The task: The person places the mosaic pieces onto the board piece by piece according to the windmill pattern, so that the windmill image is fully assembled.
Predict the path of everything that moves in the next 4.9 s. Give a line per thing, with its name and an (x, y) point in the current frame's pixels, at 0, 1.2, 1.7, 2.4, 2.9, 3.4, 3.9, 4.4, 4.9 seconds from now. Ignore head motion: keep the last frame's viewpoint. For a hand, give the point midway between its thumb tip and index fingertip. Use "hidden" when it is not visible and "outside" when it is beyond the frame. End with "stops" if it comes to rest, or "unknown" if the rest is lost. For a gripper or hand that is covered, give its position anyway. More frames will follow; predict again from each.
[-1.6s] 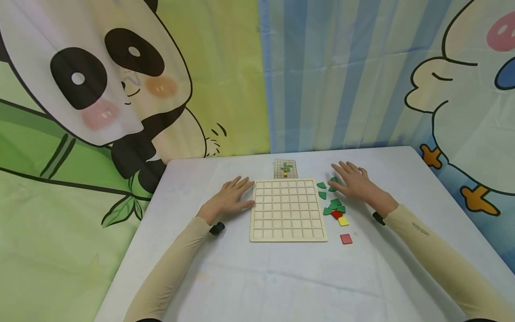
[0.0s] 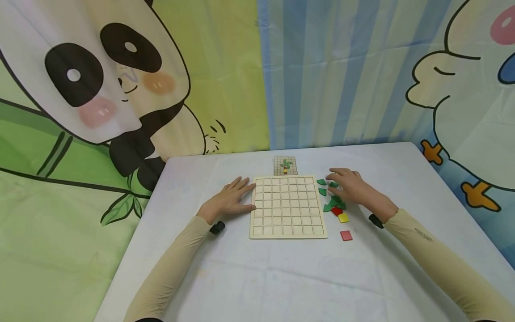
right hand: (326, 186) (321, 184) (322, 185) (322, 184) (323, 184) (323, 184) (322, 183) (318, 182) (311, 183)

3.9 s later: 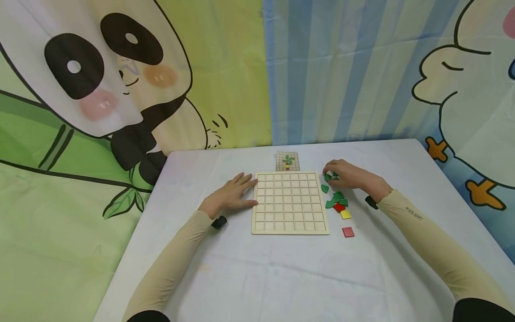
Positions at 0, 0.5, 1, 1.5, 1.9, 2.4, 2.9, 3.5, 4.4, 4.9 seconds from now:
green quarter-circle mosaic piece: (327, 178) (324, 177) (317, 178) (307, 182) (296, 183) (287, 183) stops
right hand: (325, 179) (321, 179) (314, 180) (304, 183) (292, 184) (286, 184) (285, 185) (285, 185) (294, 183) (307, 180)

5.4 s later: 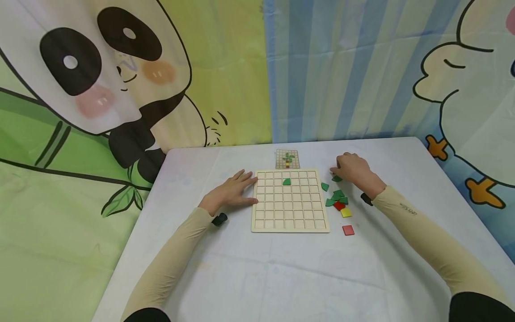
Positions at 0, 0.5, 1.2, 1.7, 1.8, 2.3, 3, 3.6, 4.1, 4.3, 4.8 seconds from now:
green quarter-circle mosaic piece: (333, 171) (331, 169) (331, 169) (327, 169) (325, 170) (300, 183) (288, 189) stops
right hand: (334, 172) (332, 172) (333, 172) (329, 172) (326, 174) (300, 186) (288, 192) (288, 191) (289, 190) (290, 190) (296, 188)

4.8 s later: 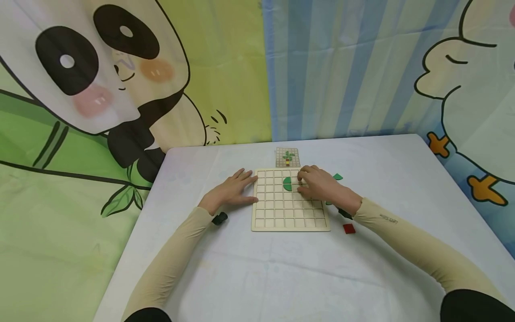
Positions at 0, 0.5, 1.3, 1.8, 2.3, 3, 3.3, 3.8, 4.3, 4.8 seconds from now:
green quarter-circle mosaic piece: (337, 177) (337, 177) (337, 176) (337, 176) (334, 175) (304, 187) (293, 194) (289, 194) stops
right hand: (296, 187) (313, 180) (334, 177) (335, 178) (332, 177) (302, 190) (292, 196) (286, 197) stops

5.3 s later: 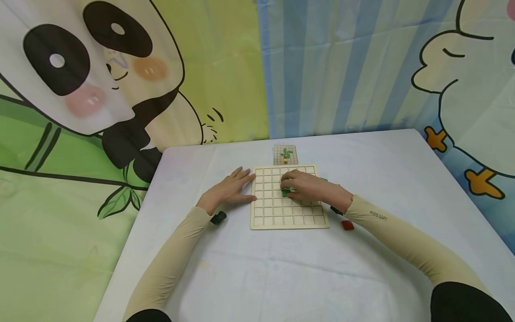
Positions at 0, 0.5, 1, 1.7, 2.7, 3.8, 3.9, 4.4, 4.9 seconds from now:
green quarter-circle mosaic piece: hidden hidden hidden (323, 181) (325, 179) (324, 178) (325, 178) (322, 176) (312, 178)
right hand: (283, 195) (288, 193) (305, 186) (324, 185) (324, 181) (325, 182) (325, 182) (323, 180) (314, 182)

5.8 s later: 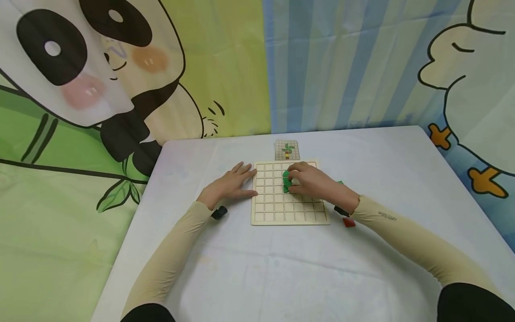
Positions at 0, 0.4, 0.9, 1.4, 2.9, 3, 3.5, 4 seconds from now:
green quarter-circle mosaic piece: (288, 183) (278, 188) stops
right hand: (288, 187) (279, 191) (278, 190) (278, 190) (279, 188) (280, 188) (290, 184) (301, 181)

